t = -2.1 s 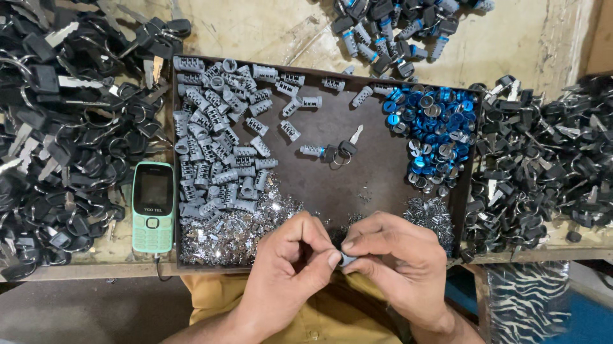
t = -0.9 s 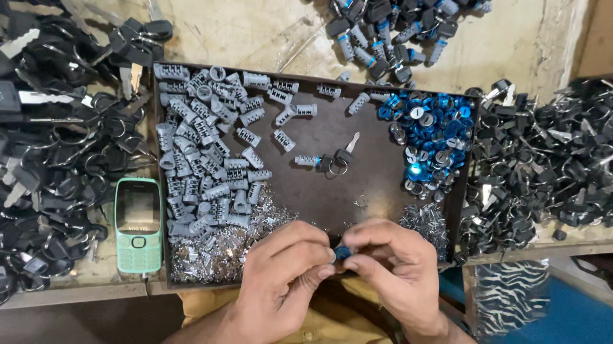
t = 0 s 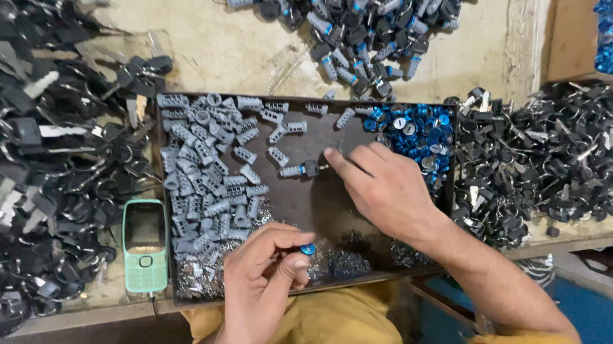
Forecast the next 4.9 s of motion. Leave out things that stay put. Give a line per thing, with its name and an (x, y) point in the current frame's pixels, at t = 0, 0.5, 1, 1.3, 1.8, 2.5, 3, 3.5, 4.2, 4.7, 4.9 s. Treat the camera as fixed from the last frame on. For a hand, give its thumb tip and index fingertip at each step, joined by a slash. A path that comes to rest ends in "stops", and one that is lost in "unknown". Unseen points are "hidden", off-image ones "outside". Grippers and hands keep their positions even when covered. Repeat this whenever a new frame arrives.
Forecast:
grey lock cylinder with blue cap: (306, 250) (309, 265) (315, 269) (311, 266) (318, 277) (330, 294) (325, 301) (298, 265) hidden hidden hidden
black keys on a ring with a lock cylinder: (312, 168) (337, 269) (338, 279) (332, 273) (338, 279) (348, 288) (343, 298) (323, 266) hidden hidden hidden
left hand: (304, 250)/(309, 242) (298, 259)/(310, 244) (324, 277)/(318, 257) (317, 268)/(314, 253) (311, 273)/(324, 276) (319, 285)/(328, 291) (325, 303)/(321, 288) (312, 277)/(302, 250) (161, 277)/(138, 271) (170, 265)/(171, 238) (168, 267)/(172, 240)
right hand: (349, 182)/(329, 151) (344, 274)/(339, 258) (335, 261)/(313, 231) (338, 250)/(316, 227) (313, 296)/(323, 266) (306, 325)/(338, 276) (334, 310)/(325, 260) (319, 283)/(307, 244) (320, 234)/(322, 221) (325, 228)/(330, 224) (320, 232)/(326, 228)

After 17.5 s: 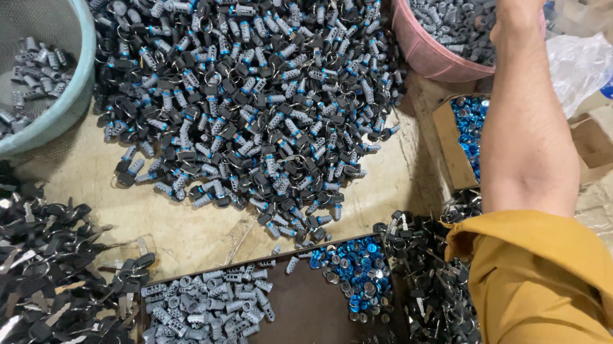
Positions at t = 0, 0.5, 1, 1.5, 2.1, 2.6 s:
handful of grey lock cylinders: hidden (502, 13) (369, 148) (231, 292) (229, 303) hidden

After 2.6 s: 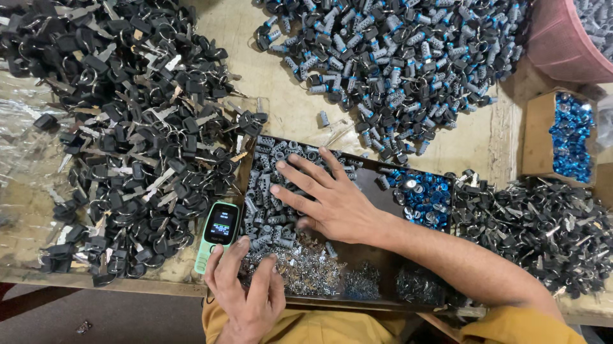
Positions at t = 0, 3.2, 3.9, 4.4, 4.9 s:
handful of grey lock cylinders: hidden hidden hidden (411, 165) (300, 183)

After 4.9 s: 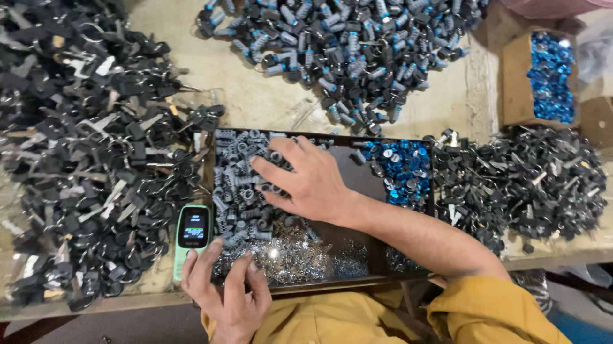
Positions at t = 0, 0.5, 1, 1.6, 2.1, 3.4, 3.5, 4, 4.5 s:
left hand: (247, 264)/(244, 255) (252, 264)/(250, 255) (254, 263)/(255, 253) (255, 261)/(255, 253) (254, 263)/(255, 254) (242, 262)/(241, 257) (243, 262)/(242, 258) (241, 261)/(239, 254) (243, 281)/(240, 275)
right hand: (266, 193)/(255, 162) (267, 209)/(252, 173) (277, 215)/(259, 168) (270, 216)/(249, 163) (358, 204)/(357, 185) (375, 249)/(365, 239) (374, 250)/(364, 241) (344, 192)/(340, 175) (309, 265)/(307, 257)

